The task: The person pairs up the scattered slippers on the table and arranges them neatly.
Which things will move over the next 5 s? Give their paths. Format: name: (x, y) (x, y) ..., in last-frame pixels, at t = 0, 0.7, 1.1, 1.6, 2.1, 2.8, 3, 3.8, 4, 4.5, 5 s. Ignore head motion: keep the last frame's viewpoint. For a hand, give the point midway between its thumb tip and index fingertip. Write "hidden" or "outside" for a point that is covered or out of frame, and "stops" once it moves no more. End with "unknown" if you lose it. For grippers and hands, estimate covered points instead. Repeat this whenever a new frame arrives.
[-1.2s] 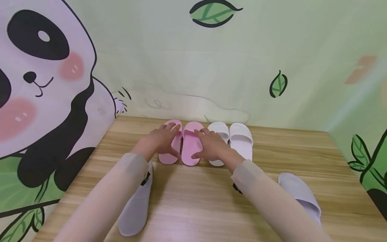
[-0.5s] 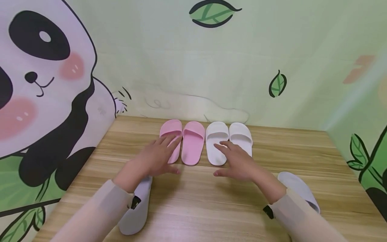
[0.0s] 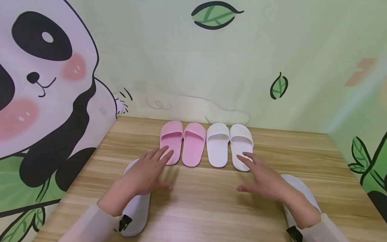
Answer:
gray slipper: (137, 200) (137, 200) (137, 200) (138, 196) (138, 197) (140, 200) (141, 201) (148, 203) (150, 203) (154, 204) (159, 205)
gray slipper: (303, 209) (303, 209) (303, 209) (299, 206) (299, 207) (294, 206) (292, 206) (284, 204) (282, 203) (276, 203) (271, 203)
left hand: (172, 165) (156, 175) (153, 175) (153, 178) (153, 178) (155, 182) (157, 183) (162, 189) (164, 190) (168, 191) (172, 192)
right hand: (231, 167) (264, 183) (277, 192) (275, 193) (278, 193) (273, 195) (272, 194) (265, 194) (263, 194) (257, 194) (253, 194)

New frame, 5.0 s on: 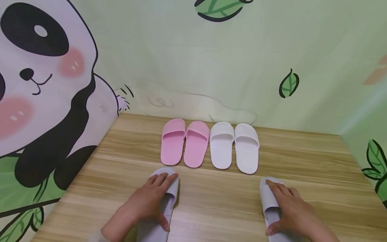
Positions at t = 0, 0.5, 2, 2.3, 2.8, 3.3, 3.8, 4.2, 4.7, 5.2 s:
gray slipper: (158, 208) (165, 208) (179, 209) (182, 209) (188, 209) (196, 208) (202, 208) (206, 208) stops
gray slipper: (278, 213) (273, 212) (263, 213) (260, 213) (254, 213) (250, 212) (247, 212) (244, 212) stops
left hand: (173, 194) (178, 195) (192, 197) (194, 197) (200, 198) (207, 198) (213, 198) (216, 198) stops
right hand: (258, 198) (253, 198) (243, 197) (240, 196) (236, 196) (233, 195) (230, 196) (228, 195) stops

